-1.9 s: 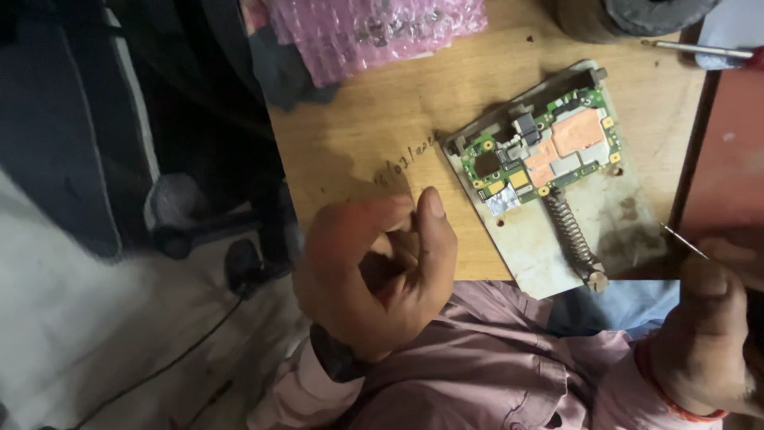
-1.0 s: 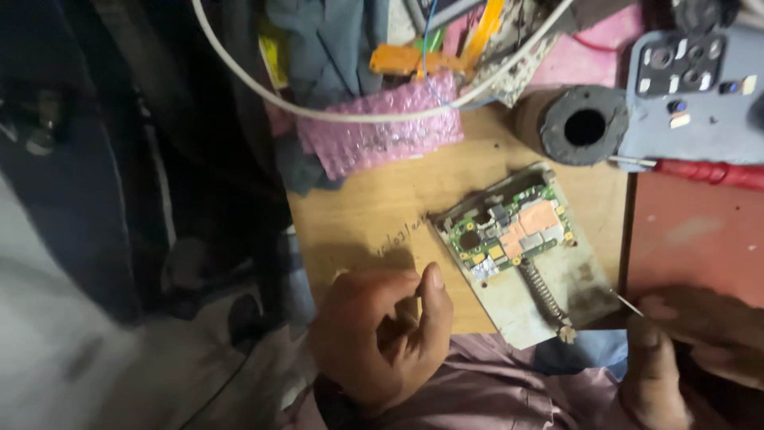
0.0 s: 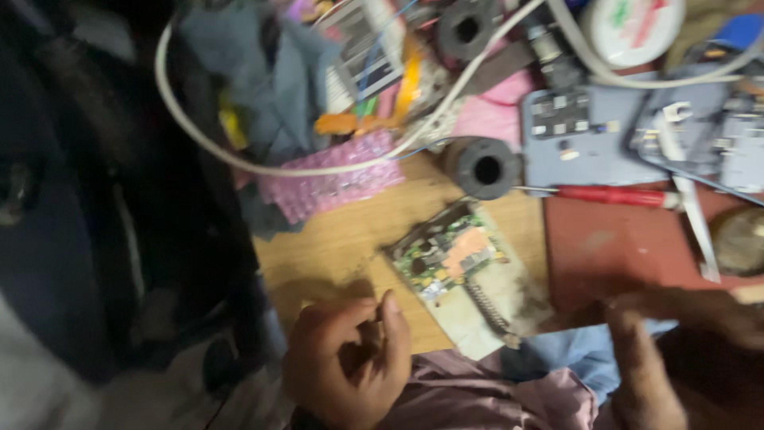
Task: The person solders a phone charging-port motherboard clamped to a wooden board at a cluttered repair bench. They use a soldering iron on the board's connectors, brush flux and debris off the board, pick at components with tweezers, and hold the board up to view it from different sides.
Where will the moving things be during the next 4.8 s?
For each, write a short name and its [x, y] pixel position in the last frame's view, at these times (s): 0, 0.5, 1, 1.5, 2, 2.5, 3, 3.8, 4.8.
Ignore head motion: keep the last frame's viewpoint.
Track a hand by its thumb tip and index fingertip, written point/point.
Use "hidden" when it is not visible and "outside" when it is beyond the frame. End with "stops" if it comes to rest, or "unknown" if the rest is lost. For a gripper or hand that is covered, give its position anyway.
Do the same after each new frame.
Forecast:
spring-clamp board holder with green phone motherboard: [466, 279] [466, 279] [469, 295] [574, 328] [574, 322] [577, 280] [566, 267] [650, 320] [650, 320]
thin metal blade: [579, 290] [591, 267] [608, 236] [536, 232] [467, 229] [403, 226] [397, 203] [646, 326] hidden
left hand: [391, 293]/[363, 302] [399, 348]/[387, 259] [366, 322]/[436, 228] [620, 291]/[638, 259] [642, 261]/[655, 243] [394, 245]/[397, 224] [391, 224]/[390, 204] [671, 370]/[666, 333] [430, 266]/[422, 259]
right hand: [612, 302]/[643, 294] [629, 277]/[720, 261] [505, 348]/[526, 335] [628, 365]/[655, 347] [635, 354]/[657, 333] [650, 300]/[659, 270] [647, 293]/[680, 259] [726, 386]/[754, 382] unknown

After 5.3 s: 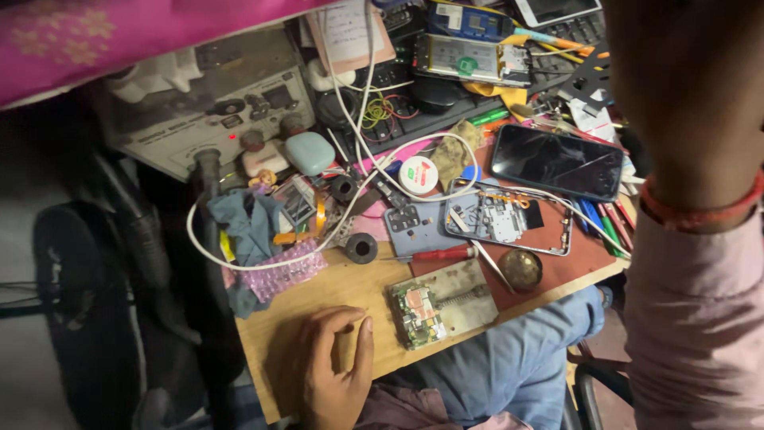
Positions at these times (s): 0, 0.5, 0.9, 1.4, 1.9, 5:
left hand: [367, 320]/[357, 314] [366, 322]/[357, 313] [412, 366]/[366, 306] [415, 366]/[379, 290] [416, 357]/[377, 290] unknown
right hand: [630, 14]/outside [639, 14]/[638, 5] [706, 89]/[700, 84] [675, 208]/[682, 194] [630, 238]/[626, 227] outside

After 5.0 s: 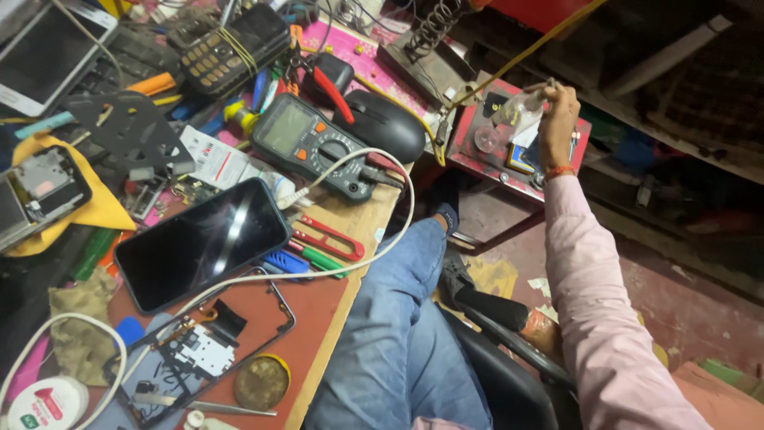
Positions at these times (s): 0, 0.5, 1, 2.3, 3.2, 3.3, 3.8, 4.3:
toothbrush with red and clear handle: hidden hidden [492, 330] outside outside outside outside outside
right hand: [556, 63]/[531, 74] [541, 69]/[522, 67] [498, 354]/[488, 354] outside outside outside outside outside

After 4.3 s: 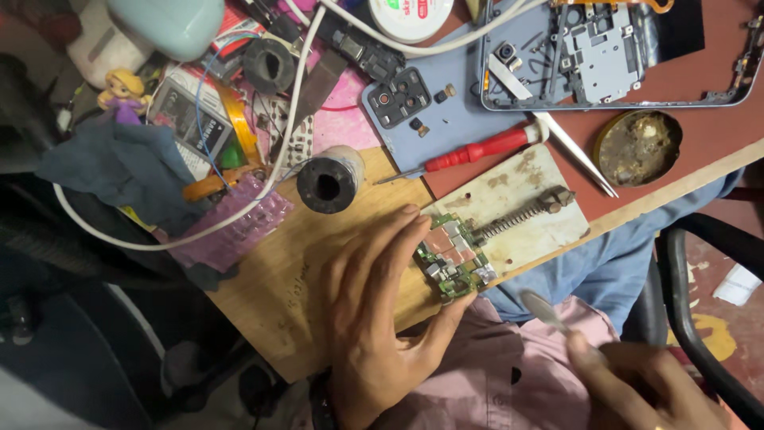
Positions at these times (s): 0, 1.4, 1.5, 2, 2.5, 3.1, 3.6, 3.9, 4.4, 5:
spring-clamp board holder with green phone motherboard: [501, 223] [487, 227] [487, 226] [479, 242] [477, 245] [470, 235] [515, 221] [547, 212] [511, 131] [499, 128]
toothbrush with red and clear handle: [580, 343] [507, 293] [548, 326] [601, 308] [594, 299] [636, 265] [696, 269] [739, 271] outside [748, 142]
left hand: [466, 290]/[418, 218] [461, 293]/[413, 218] [461, 293]/[415, 219] [461, 296]/[411, 231] [458, 296]/[411, 238] [465, 293]/[425, 233] [526, 344]/[485, 227] [554, 317]/[510, 210] [553, 213]/[478, 111] [532, 203]/[441, 111]
right hand: [599, 388]/[569, 347] [552, 337]/[510, 300] [572, 352]/[544, 308] [593, 309]/[608, 288] [590, 302]/[604, 284] [554, 258]/[579, 224] [636, 270]/[664, 245] [626, 245]/[659, 203] [605, 142]/[614, 130] [579, 135]/[594, 107]

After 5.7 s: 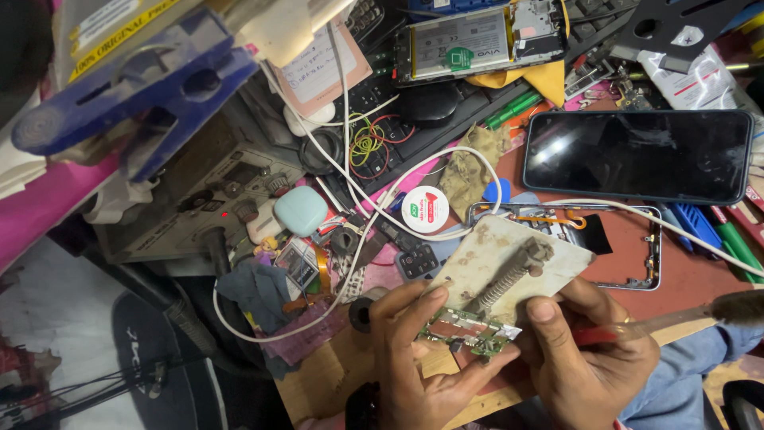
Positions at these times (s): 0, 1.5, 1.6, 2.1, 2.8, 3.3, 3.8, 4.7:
spring-clamp board holder with green phone motherboard: [501, 285] [500, 283] [500, 284] [502, 289] [503, 291] [504, 293] [507, 295] [472, 298]
toothbrush with red and clear handle: [659, 322] [655, 325] [656, 326] [662, 333] [666, 343] [666, 346] [668, 346] [649, 299]
left hand: [513, 354]/[435, 290] [517, 364]/[434, 285] [517, 365]/[435, 285] [518, 365]/[437, 285] [516, 365]/[437, 284] [516, 365]/[436, 287] [513, 363]/[436, 290] [413, 310]/[440, 280]
right hand: [541, 300]/[552, 278] [539, 303]/[547, 278] [541, 304]/[550, 279] [542, 309]/[552, 285] [541, 313]/[553, 288] [542, 317]/[556, 297] [541, 317]/[549, 300] [606, 306]/[607, 271]

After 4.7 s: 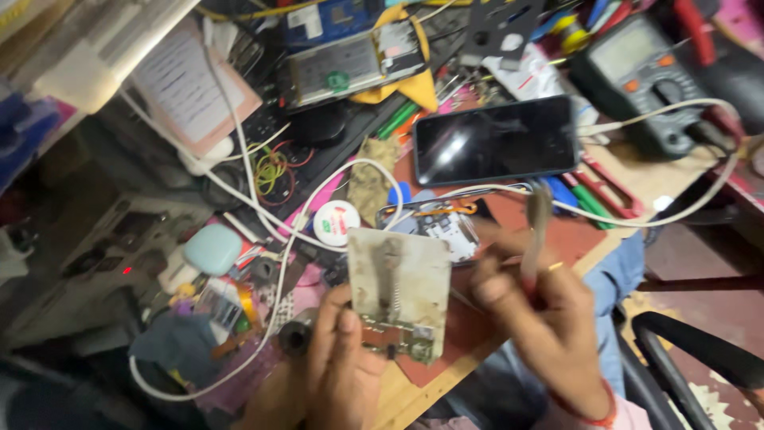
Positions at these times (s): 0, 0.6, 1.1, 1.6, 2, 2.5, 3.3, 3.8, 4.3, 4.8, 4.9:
spring-clamp board holder with green phone motherboard: [398, 294] [391, 290] [393, 307] [371, 316] [419, 308] [444, 314] [439, 328] [440, 332] [440, 331] [434, 323] [433, 321]
toothbrush with red and clear handle: [531, 257] [621, 299] [644, 298] [609, 322] [582, 341] [549, 364] [534, 370] [540, 371] [544, 371] stops
left hand: [343, 319]/[367, 285] [337, 325]/[359, 290] [347, 337]/[364, 297] [337, 338]/[361, 310] [379, 341]/[369, 304] [407, 348]/[408, 320] [423, 360]/[402, 326] [422, 363]/[401, 328] [421, 362]/[404, 331] [418, 356]/[398, 324] [418, 356]/[398, 323]
right hand: [502, 271]/[497, 242] [620, 311]/[617, 285] [653, 342]/[668, 296] outside outside [576, 375]/[548, 343] [554, 383]/[526, 347] [566, 386]/[534, 350] [570, 388]/[539, 353] [563, 380]/[539, 350] [568, 382]/[540, 352]

